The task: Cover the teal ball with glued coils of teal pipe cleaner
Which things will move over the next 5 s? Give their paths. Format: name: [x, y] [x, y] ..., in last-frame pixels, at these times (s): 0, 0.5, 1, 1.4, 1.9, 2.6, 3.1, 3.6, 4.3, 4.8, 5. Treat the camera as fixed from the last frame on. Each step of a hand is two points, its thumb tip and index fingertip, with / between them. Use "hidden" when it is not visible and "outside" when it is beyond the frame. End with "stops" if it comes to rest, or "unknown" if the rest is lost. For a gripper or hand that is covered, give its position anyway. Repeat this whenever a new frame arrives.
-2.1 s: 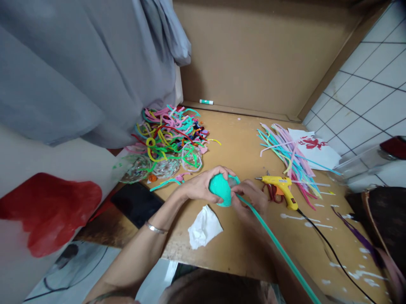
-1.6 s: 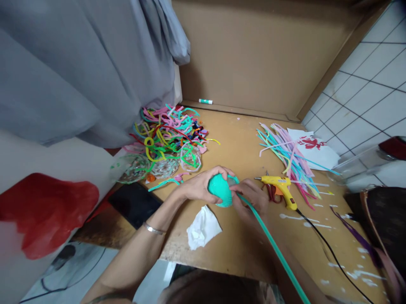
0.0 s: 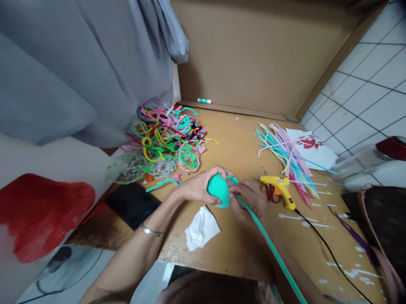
long teal pipe cleaner strand: [271, 245] [269, 244] [271, 246] [271, 247] [250, 244] [248, 246] [251, 248] [250, 248] [244, 248] [250, 249] [245, 249]
right hand: [233, 193]/[229, 194] [233, 192]/[230, 194] [233, 193]/[229, 195] [233, 193]/[229, 194] [226, 199]/[230, 180] [218, 199]/[227, 179] [219, 199]/[227, 180] [224, 199]/[228, 177] [232, 189]/[228, 178] [238, 187]/[230, 177] [241, 185]/[232, 178]

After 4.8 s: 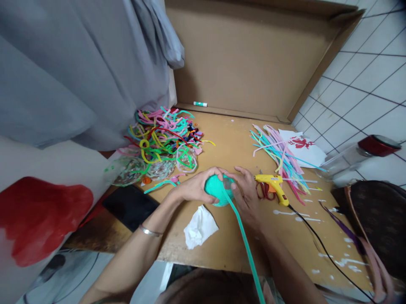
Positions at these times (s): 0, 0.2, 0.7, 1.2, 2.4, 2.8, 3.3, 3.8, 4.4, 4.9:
long teal pipe cleaner strand: [246, 242] [242, 242] [244, 243] [244, 244] [239, 251] [221, 247] [217, 243] [230, 243] [277, 238] [273, 240]
left hand: [216, 203]/[222, 182] [216, 203]/[222, 182] [216, 203]/[222, 183] [217, 200]/[221, 179] [218, 196]/[225, 171] [215, 192]/[228, 170] [215, 192]/[228, 171] stops
right hand: [234, 185]/[226, 176] [236, 183]/[228, 177] [234, 184]/[225, 177] [232, 183]/[224, 177] [233, 182]/[225, 177] [234, 183]/[227, 175] [233, 192]/[229, 191] [228, 192]/[226, 187] [231, 186]/[228, 187] [231, 186]/[227, 187]

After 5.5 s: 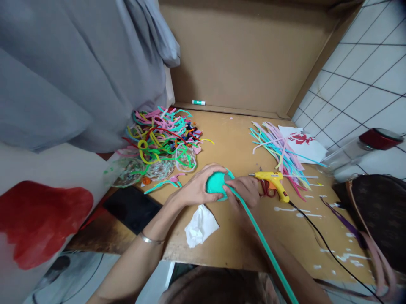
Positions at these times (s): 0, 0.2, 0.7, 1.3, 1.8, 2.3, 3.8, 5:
long teal pipe cleaner strand: [263, 239] [258, 240] [259, 241] [260, 242] [221, 242] [214, 221] [179, 166] [169, 155]
yellow hot glue gun: [273, 179] [273, 179] [273, 179] [273, 179] [273, 179] [272, 177] [245, 165] [244, 165]
left hand: [221, 196]/[226, 172] [221, 196]/[227, 172] [223, 197]/[228, 174] [222, 198]/[226, 174] [219, 197]/[223, 173] [217, 192]/[216, 167] [217, 193]/[218, 171] [217, 193]/[217, 172]
right hand: [227, 186]/[226, 185] [227, 185]/[226, 186] [227, 185]/[226, 187] [227, 185]/[225, 187] [229, 187]/[223, 185] [265, 181]/[281, 184] [246, 173]/[252, 167] [244, 173]/[251, 168]

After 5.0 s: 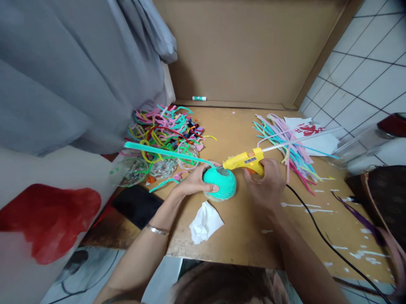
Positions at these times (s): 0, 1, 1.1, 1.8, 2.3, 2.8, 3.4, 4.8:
long teal pipe cleaner strand: [170, 153] [169, 170] [170, 171] [169, 179] [168, 184] stops
right hand: [248, 169]/[255, 164] [251, 169]/[255, 164] [252, 170]/[256, 165] [253, 170]/[256, 166] stops

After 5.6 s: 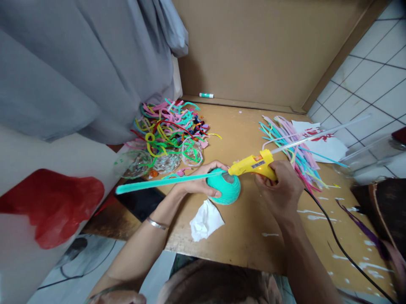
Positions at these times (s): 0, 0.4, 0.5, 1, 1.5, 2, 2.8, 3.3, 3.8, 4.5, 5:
long teal pipe cleaner strand: [169, 181] [170, 182] [169, 184] [163, 184] stops

